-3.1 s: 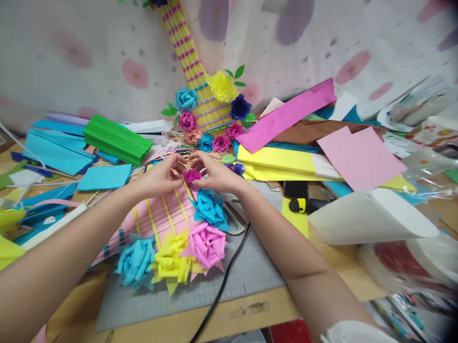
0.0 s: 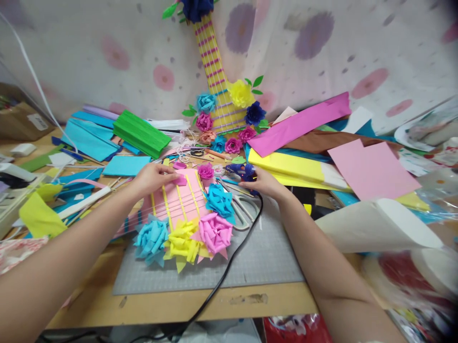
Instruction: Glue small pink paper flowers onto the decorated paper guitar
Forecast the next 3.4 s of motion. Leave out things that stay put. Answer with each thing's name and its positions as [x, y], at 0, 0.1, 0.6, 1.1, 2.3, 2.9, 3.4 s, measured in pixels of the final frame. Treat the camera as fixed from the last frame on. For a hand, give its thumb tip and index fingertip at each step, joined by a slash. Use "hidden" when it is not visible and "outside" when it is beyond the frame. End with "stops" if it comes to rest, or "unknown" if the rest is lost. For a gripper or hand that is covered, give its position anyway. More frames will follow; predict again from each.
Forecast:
blue hot glue gun: [243, 171] [242, 171] [252, 156] [238, 174] [243, 169] [250, 162] hidden
small pink paper petal: [181, 180] [181, 180] [191, 176] [198, 181] [200, 182] [197, 178] [190, 175]
left hand: [181, 176]/[177, 178] [181, 175]/[177, 176] [194, 176]/[190, 181] [199, 179]/[197, 185] [203, 181]/[199, 187] [201, 176]/[196, 182] [192, 175]/[189, 177]
right hand: [238, 183]/[238, 171] [237, 182]/[237, 171] [243, 164]/[245, 166] [230, 186]/[228, 182] [234, 182]/[229, 174] [241, 171]/[240, 171] unknown

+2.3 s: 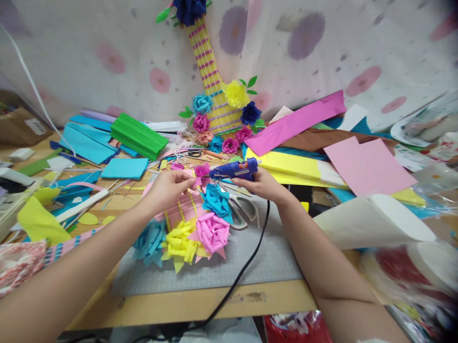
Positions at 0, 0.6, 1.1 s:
blue hot glue gun: [238, 169] [246, 162] hidden
small pink paper petal: [197, 182] [194, 179] [186, 175]
left hand: [199, 181]/[196, 187] [197, 177]/[193, 183] [188, 175]/[185, 177]
right hand: [230, 181]/[226, 174] [237, 171]/[237, 170] unknown

